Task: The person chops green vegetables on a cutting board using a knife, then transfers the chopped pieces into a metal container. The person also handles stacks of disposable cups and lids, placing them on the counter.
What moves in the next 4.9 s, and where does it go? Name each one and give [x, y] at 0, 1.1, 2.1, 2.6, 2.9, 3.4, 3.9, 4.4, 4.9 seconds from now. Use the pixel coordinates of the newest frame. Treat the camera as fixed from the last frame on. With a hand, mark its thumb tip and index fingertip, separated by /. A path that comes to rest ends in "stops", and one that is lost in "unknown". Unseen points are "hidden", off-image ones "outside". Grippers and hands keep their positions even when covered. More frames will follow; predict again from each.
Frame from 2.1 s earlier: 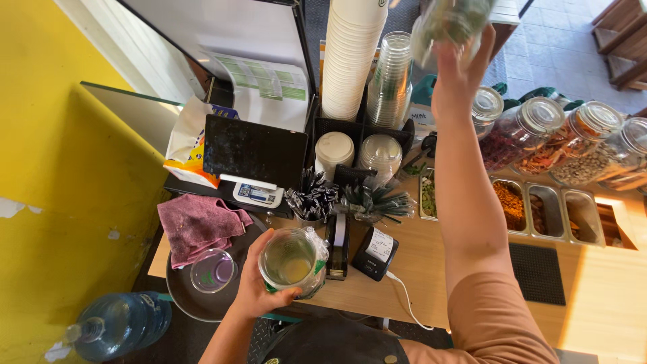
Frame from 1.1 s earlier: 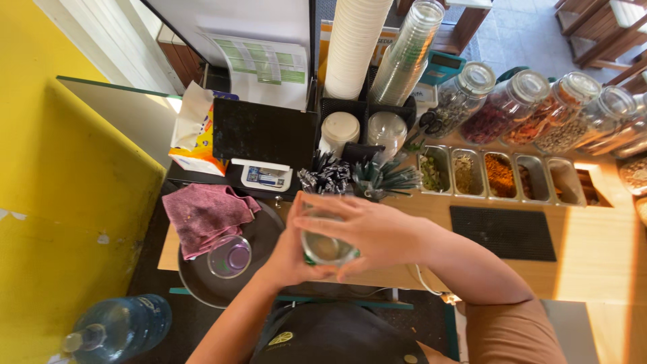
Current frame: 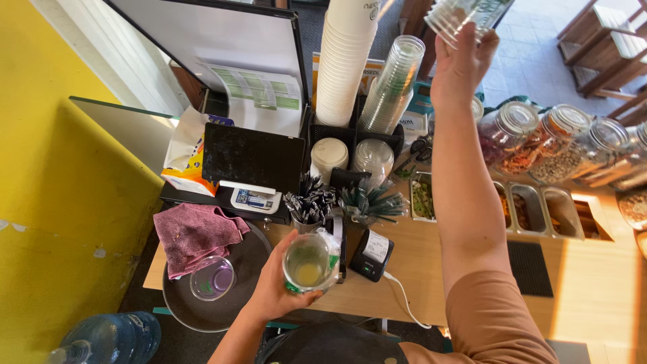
stack of clear cups in plastic sleeve: [309, 263] [315, 274] [288, 257] [302, 277] [303, 292] [301, 285] [305, 274] stops
small stack of clear plastic cups: [467, 16] [403, 56] [403, 56] [403, 56] [403, 56] [403, 56] [403, 56] [403, 56] hidden
small stack of clear plastic cups: hidden hidden hidden hidden hidden hidden [386, 173] [450, 24] [403, 37]
left hand: [319, 294]/[295, 233] [323, 300]/[312, 239] [300, 295]/[289, 247] [305, 310]/[302, 253] [310, 318]/[313, 262] [310, 313]/[307, 258] [310, 300]/[292, 247] [313, 303]/[284, 253] [310, 301]/[287, 249]
right hand: [461, 31]/[477, 28] [325, 300]/[298, 252] [289, 296]/[304, 233] [302, 325]/[317, 245] [309, 303]/[288, 277] [309, 304]/[296, 280] [408, 201]/[410, 148] [446, 35]/[472, 27] [392, 102]/[434, 63]

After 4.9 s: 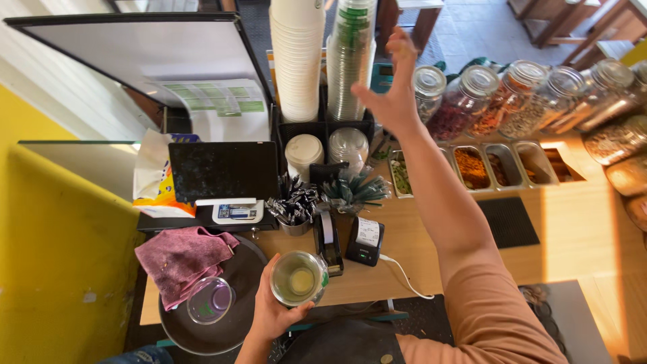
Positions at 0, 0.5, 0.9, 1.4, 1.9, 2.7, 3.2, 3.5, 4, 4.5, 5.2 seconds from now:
small stack of clear plastic cups: hidden hidden [285, 256] [455, 2] [359, 4] hidden hidden outside outside hidden hidden
small stack of clear plastic cups: hidden hidden hidden hidden hidden hidden [309, 244] [412, 24] outside outside hidden
left hand: [310, 303]/[278, 257] [315, 313]/[305, 261] [301, 307]/[291, 256] [305, 300]/[283, 252] [309, 296]/[278, 254] [310, 309]/[297, 256] [304, 307]/[292, 258] [309, 303]/[289, 258] [315, 296]/[283, 260] [312, 296]/[285, 256] [310, 305]/[299, 265]
right hand: [351, 90]/[384, 44] [320, 313]/[286, 273] [327, 283]/[302, 229] [471, 33]/[461, 22] [349, 40]/[379, 9] [304, 302]/[280, 257] [349, 261]/[350, 197] [436, 64]/[454, 11] outside [355, 101]/[368, 70] [306, 309]/[278, 271]

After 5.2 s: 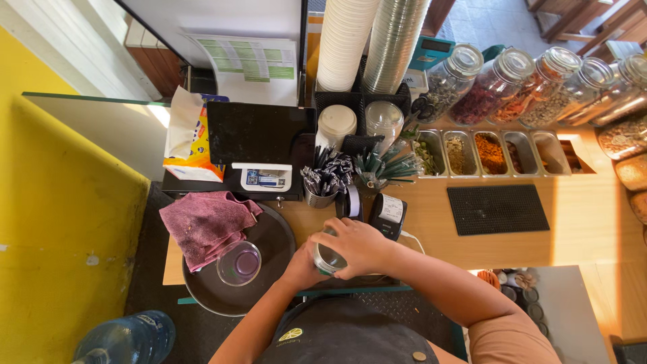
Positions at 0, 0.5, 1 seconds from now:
stack of clear cups in plastic sleeve: [330, 254] [345, 242] [350, 224]
left hand: [336, 275]/[325, 236] [330, 275]/[327, 226] [331, 246]/[323, 210]
right hand: [340, 276]/[314, 238] [367, 255]/[351, 201] [387, 228]/[366, 181]

